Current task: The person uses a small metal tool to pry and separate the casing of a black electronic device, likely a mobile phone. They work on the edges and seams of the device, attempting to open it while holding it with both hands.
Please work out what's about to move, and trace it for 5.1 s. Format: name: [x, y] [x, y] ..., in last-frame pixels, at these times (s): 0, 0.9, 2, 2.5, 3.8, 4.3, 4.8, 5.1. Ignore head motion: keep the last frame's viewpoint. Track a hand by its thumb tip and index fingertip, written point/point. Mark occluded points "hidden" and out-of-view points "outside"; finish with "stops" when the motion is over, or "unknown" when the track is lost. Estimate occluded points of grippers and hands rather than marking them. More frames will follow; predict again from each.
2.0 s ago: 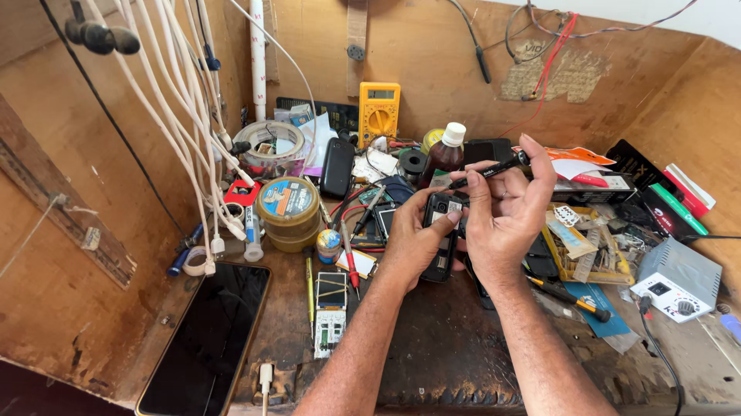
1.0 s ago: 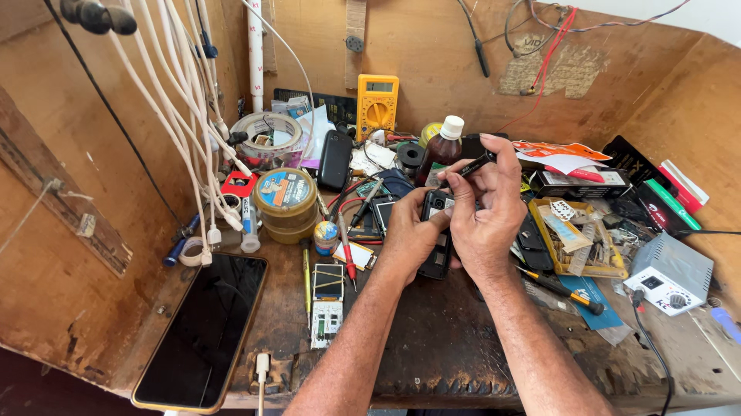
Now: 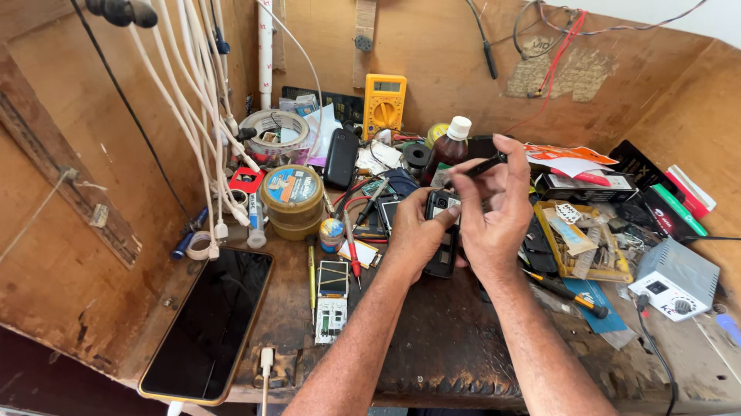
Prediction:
black precision screwdriver: [477, 170] [477, 171] [478, 165] [481, 162] [474, 156] [483, 158] [516, 171] [509, 168]
left hand: [457, 208]/[454, 201] [461, 212]/[456, 205] [462, 209]/[458, 204] [464, 213]/[460, 206] [463, 213]/[462, 207] [462, 213]/[458, 206] [448, 206]/[445, 184] [448, 204]/[446, 183]
right hand: [458, 175]/[497, 138] [460, 173]/[498, 134] [462, 174]/[494, 132] [468, 164]/[497, 127] [459, 162]/[489, 119] [475, 166]/[509, 115] [509, 172]/[563, 134] [497, 172]/[548, 137]

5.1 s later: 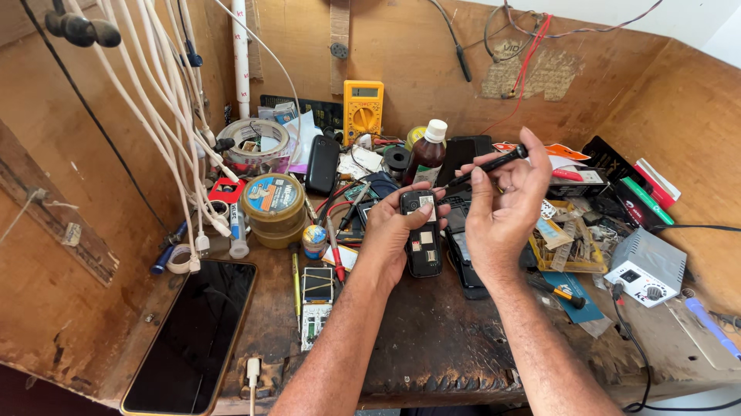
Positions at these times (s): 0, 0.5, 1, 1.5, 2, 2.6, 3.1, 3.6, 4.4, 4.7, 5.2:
black precision screwdriver: [486, 168] [478, 170] [465, 167] [468, 169] [462, 167] [471, 172] [468, 170] [469, 167] [470, 171] [469, 171] [468, 164]
right hand: [476, 171]/[521, 136] [467, 173]/[508, 136] [454, 174]/[484, 133] [453, 171]/[486, 131] [441, 170]/[477, 132] [457, 171]/[492, 134] [449, 171]/[484, 132] [452, 170]/[489, 132] [450, 173]/[487, 135] [456, 176]/[488, 136] [458, 171]/[489, 128]

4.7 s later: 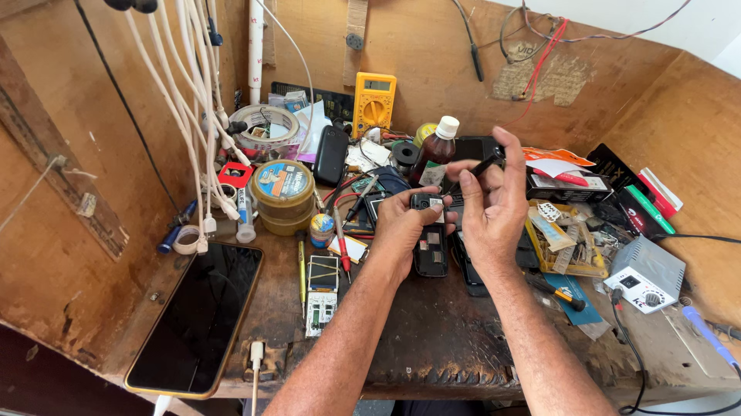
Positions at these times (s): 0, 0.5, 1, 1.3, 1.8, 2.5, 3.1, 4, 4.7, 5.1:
black keypad mobile phone: [430, 236] [428, 235] [427, 235] [426, 234] [429, 236] [429, 236] [426, 233] [414, 208] [406, 225] [407, 225]
black precision screwdriver: [477, 170] [477, 163] [471, 165] [478, 164] [477, 166] [487, 164] [500, 178] [485, 194] [466, 210] [466, 211]
left hand: [440, 206]/[439, 190] [439, 206]/[438, 188] [438, 205]/[438, 188] [438, 205]/[436, 188] [441, 206]/[439, 189] [442, 209]/[441, 190] [441, 207]/[442, 188] [421, 212]/[417, 186] [429, 213]/[427, 184] [428, 212]/[426, 185]
right hand: [463, 174]/[498, 136] [466, 169]/[500, 128] [462, 170]/[489, 133] [473, 175]/[501, 135] [458, 170]/[497, 128] [477, 171]/[511, 128] [497, 181]/[544, 145] [483, 192]/[515, 163] [445, 201]/[438, 197] [444, 204]/[439, 201]

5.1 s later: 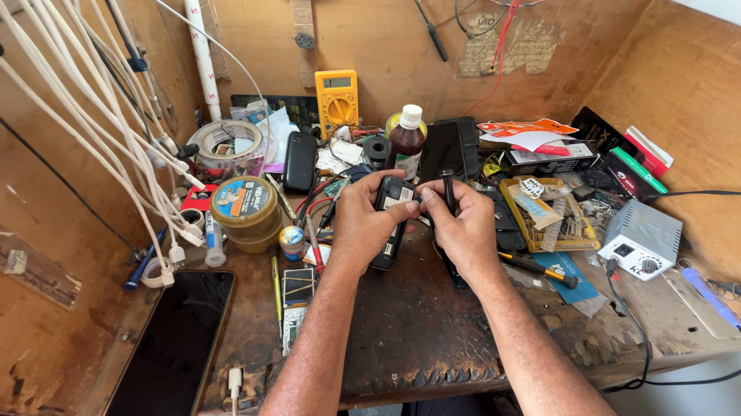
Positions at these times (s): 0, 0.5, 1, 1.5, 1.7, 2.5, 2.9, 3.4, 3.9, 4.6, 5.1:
black keypad mobile phone: [391, 221] [392, 220] [400, 206] [406, 210] [415, 209] [393, 210] [393, 210] [399, 210] [394, 195] [406, 218] [399, 215]
black precision screwdriver: [449, 198] [448, 200] [449, 203] [466, 185] [478, 180] [437, 204] [437, 206] [439, 201] [458, 186] [462, 137] [440, 138]
left hand: [410, 205]/[405, 177] [412, 207]/[406, 176] [412, 212]/[410, 180] [405, 220]/[417, 177] [403, 226]/[424, 193] [408, 225]/[412, 202] [408, 224]/[408, 202] [406, 221]/[405, 199] [408, 203]/[398, 192] [412, 194]/[407, 170] [403, 190]/[398, 167]
right hand: [426, 193]/[421, 191] [426, 195]/[420, 192] [427, 199]/[426, 198] [444, 182]/[456, 152] [465, 179]/[472, 152] [416, 197]/[413, 195] [412, 201]/[410, 196] [415, 196]/[416, 190] [431, 185]/[441, 171] [447, 150]/[454, 142] [422, 143]/[462, 107]

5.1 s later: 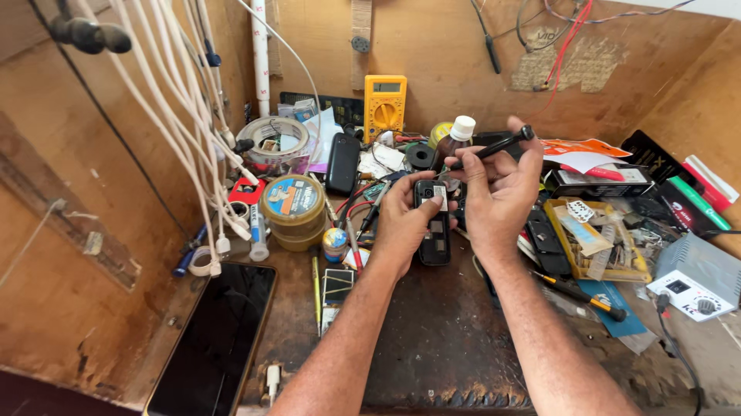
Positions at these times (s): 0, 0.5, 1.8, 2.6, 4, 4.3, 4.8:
black keypad mobile phone: [433, 224] [435, 227] [438, 231] [431, 224] [421, 195] [423, 195] [431, 199]
black precision screwdriver: [486, 151] [473, 155] [469, 155] [520, 179] [480, 176] [458, 191] [465, 204]
left hand: [440, 199]/[436, 176] [445, 203]/[440, 177] [449, 211]/[441, 187] [442, 222]/[437, 178] [403, 173]/[433, 176] [422, 189]/[425, 171] [439, 198]/[414, 175]
right hand: [467, 155]/[512, 121] [453, 162]/[512, 114] [461, 160]/[491, 117] [528, 174]/[582, 143] [481, 179]/[503, 152] [458, 189]/[464, 171] [459, 210]/[462, 197]

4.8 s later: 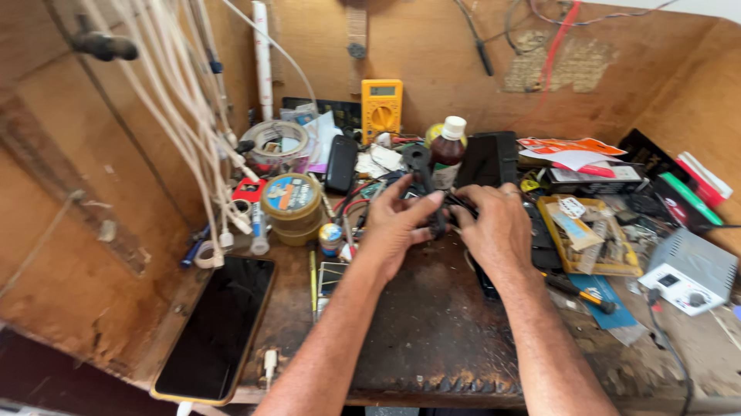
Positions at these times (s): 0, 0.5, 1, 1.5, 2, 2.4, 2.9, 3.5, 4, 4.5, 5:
black keypad mobile phone: [428, 199] [449, 206] [425, 198] [420, 195] [427, 197] [427, 198] [426, 199] [419, 197] [416, 197] [412, 198] [408, 200]
small metal pry tool: hidden hidden hidden [503, 216] [504, 219] [503, 223] [503, 209] [478, 191] [454, 209] [451, 214] [446, 208]
left hand: [435, 197]/[413, 176] [460, 210]/[431, 182] [439, 197]/[415, 171] [432, 197]/[390, 168] [435, 200]/[400, 169] [436, 200]/[404, 169] [436, 198]/[425, 180] [428, 191]/[394, 168] [426, 190]/[387, 173] [428, 194]/[387, 164] [426, 196]/[385, 171]
right hand: [456, 209]/[459, 196] [468, 212]/[466, 199] [467, 185]/[470, 174] [532, 189]/[531, 184] [514, 244]/[515, 226] [507, 234]/[512, 221] [508, 217]/[516, 212] [480, 199]/[477, 181] [456, 219]/[456, 199] [455, 221]/[455, 209] [448, 218]/[449, 208]

